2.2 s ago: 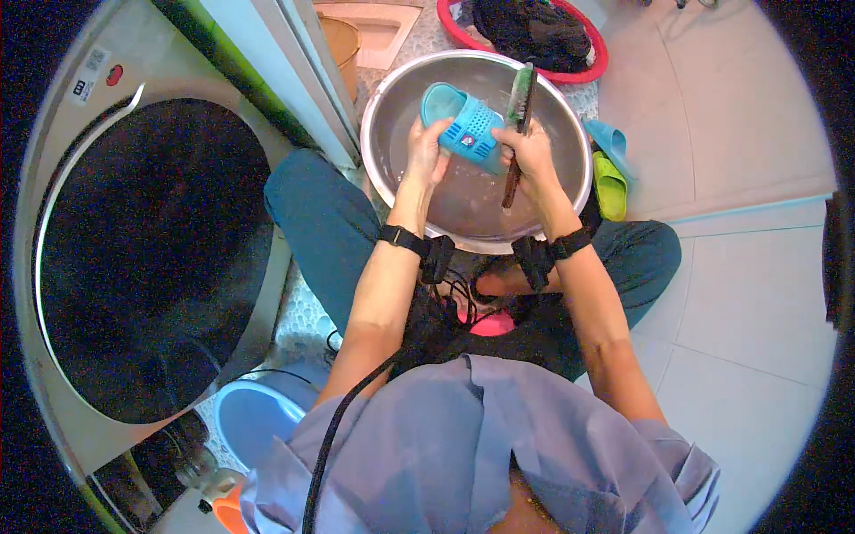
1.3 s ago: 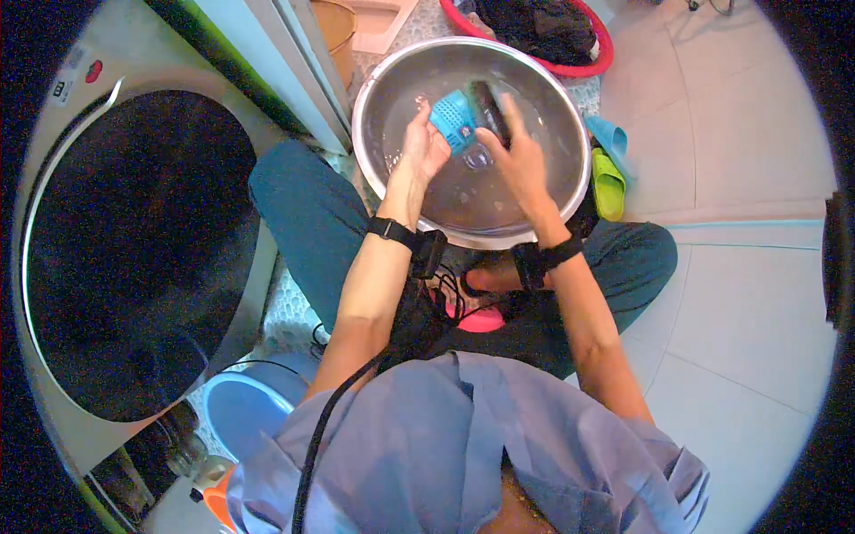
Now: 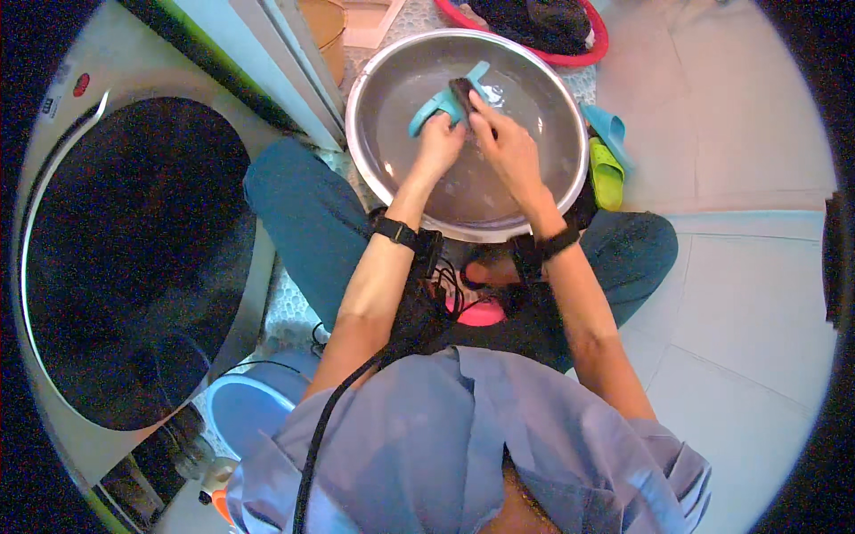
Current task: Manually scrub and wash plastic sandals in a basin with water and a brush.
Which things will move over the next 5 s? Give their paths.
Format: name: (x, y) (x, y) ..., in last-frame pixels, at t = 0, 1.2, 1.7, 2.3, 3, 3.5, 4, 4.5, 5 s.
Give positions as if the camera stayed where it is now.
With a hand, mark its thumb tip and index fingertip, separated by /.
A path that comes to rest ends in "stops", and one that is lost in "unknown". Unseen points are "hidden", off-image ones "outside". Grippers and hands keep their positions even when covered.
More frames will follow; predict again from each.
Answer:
blue perforated plastic sandal: (448, 100) (465, 112) (468, 121) (454, 115) (464, 114) (472, 131) (474, 137) (467, 134) (460, 125)
scrub brush with green bristles: (472, 109) (488, 116) (517, 118) (482, 115) (527, 132) (517, 122) (521, 115) (516, 133) (526, 133)
left hand: (464, 120)/(460, 122) (479, 135)/(476, 129) (486, 145)/(478, 138) (477, 132)/(488, 116) (460, 119)/(466, 99) (468, 131)/(472, 119) (474, 112)/(454, 83) (469, 108)/(465, 94) (464, 107)/(454, 97)
right hand: (475, 124)/(476, 105) (493, 126)/(487, 102) (510, 135)/(514, 101) (480, 128)/(482, 102) (512, 110)/(528, 95) (496, 119)/(513, 103) (502, 108)/(507, 102) (504, 127)/(510, 99) (516, 135)/(522, 105)

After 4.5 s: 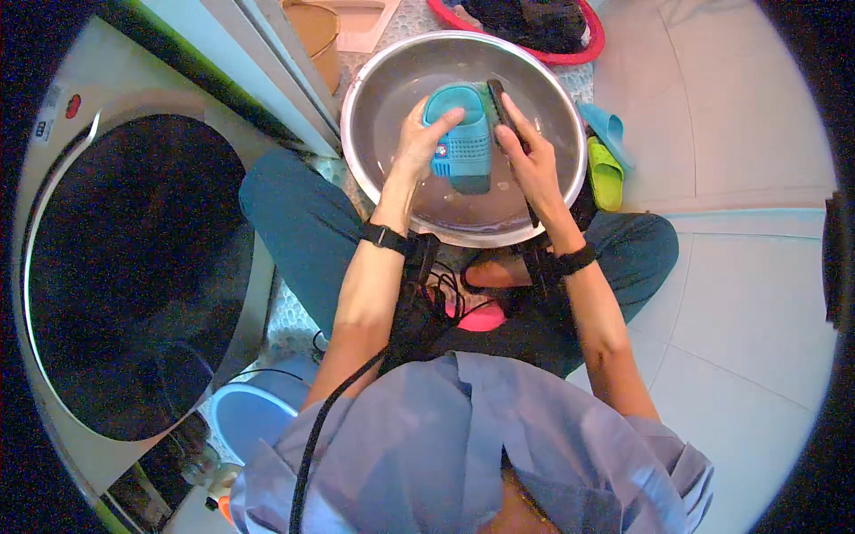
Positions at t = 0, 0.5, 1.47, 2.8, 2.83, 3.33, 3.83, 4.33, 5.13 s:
blue perforated plastic sandal: (461, 139) (454, 130) (451, 138) (444, 129) (443, 130) (443, 132) (449, 124) (401, 111) (397, 111)
scrub brush with green bristles: (510, 136) (521, 135) (474, 112) (462, 96) (460, 96) (507, 114) (464, 137) (430, 155) (435, 134)
left hand: (462, 113)/(458, 99) (457, 111)/(446, 102) (456, 116)/(444, 105) (427, 103)/(441, 108) (425, 102)/(438, 107) (403, 97)/(420, 97) (404, 95)/(436, 96) (353, 101)/(416, 88) (348, 103)/(395, 85)
right hand: (498, 131)/(503, 102) (510, 137)/(515, 108) (476, 122)/(477, 95) (453, 111)/(453, 86) (452, 117)/(451, 92) (492, 87)/(494, 67) (449, 126)/(455, 119) (438, 170)/(431, 146) (440, 161)/(440, 128)

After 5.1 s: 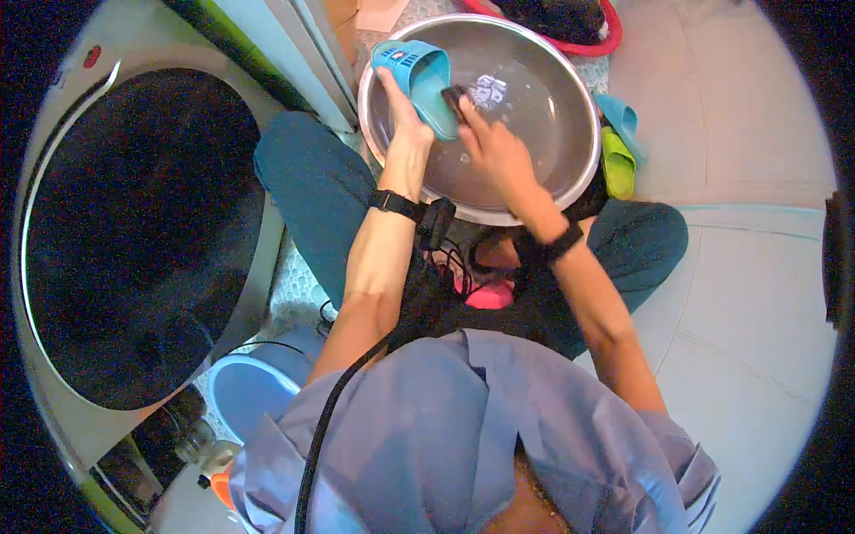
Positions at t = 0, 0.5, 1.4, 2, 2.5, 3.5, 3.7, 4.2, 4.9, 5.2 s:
blue perforated plastic sandal: (421, 85) (420, 86) (432, 102) (424, 102) (480, 121) (539, 105) (598, 89) (670, 131) hidden hidden
scrub brush with green bristles: (460, 109) (508, 124) (480, 107) (472, 116) (509, 134) (567, 115) (630, 114) (688, 163) (633, 233) (705, 200)
left hand: (372, 74)/(421, 60) (366, 87)/(423, 59) (406, 110)/(439, 83) (384, 106)/(420, 82) (474, 120)/(484, 128) (436, 126)/(441, 129) (450, 122)/(456, 125) (426, 118)/(433, 121) (436, 115)/(440, 117) (449, 119)/(452, 119)
right hand: (463, 136)/(465, 104) (499, 108)/(501, 82) (471, 104)/(475, 75) (464, 129)/(469, 94) (492, 114)/(495, 119) (549, 101)/(551, 107) (615, 84)/(613, 83) (692, 130)/(690, 137) (621, 216)/(625, 219) (718, 168)/(710, 148)

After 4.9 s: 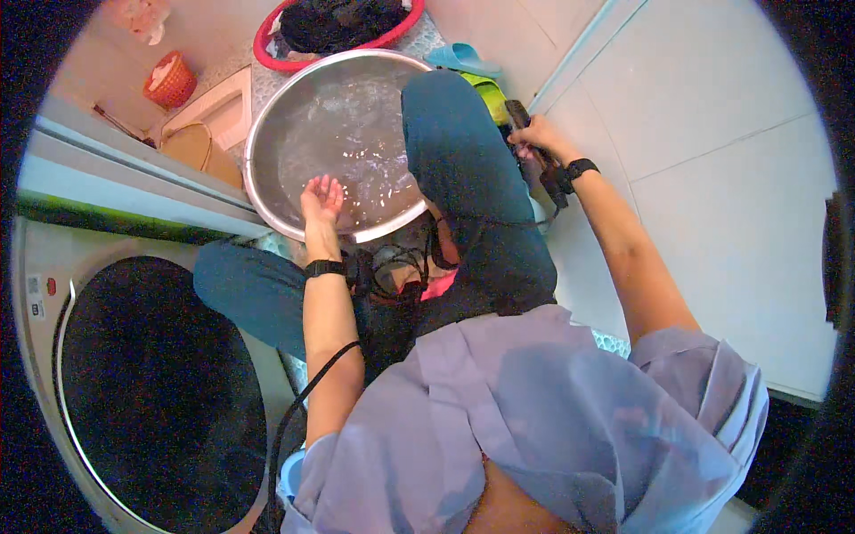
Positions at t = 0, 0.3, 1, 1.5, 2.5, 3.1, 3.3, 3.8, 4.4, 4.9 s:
scrub brush with green bristles: (532, 144) (552, 59) (424, 184) (414, 133) (511, 99) hidden hidden hidden hidden hidden
large stainless steel basin: (350, 146) (350, 146) (350, 146) (350, 146) (350, 146) (352, 163) (356, 158) (355, 157) (363, 151) (348, 143)
left hand: (312, 179)/(316, 179) (322, 175)/(326, 174) (297, 204)/(303, 203) (318, 187)/(324, 188) (358, 179)/(356, 184) (393, 248)/(391, 236) (396, 236)/(402, 225) (391, 236)/(393, 228) (375, 231)/(380, 221) (355, 214)/(364, 199)
right hand: (510, 140)/(517, 140) (535, 25)/(521, 21) (405, 180)/(414, 182) (397, 133)/(399, 112) (508, 105)/(518, 103) (385, 65)/(382, 72) (389, 193)/(406, 205) (447, 166)/(451, 170) (442, 157)/(444, 156) (430, 114)/(433, 112)

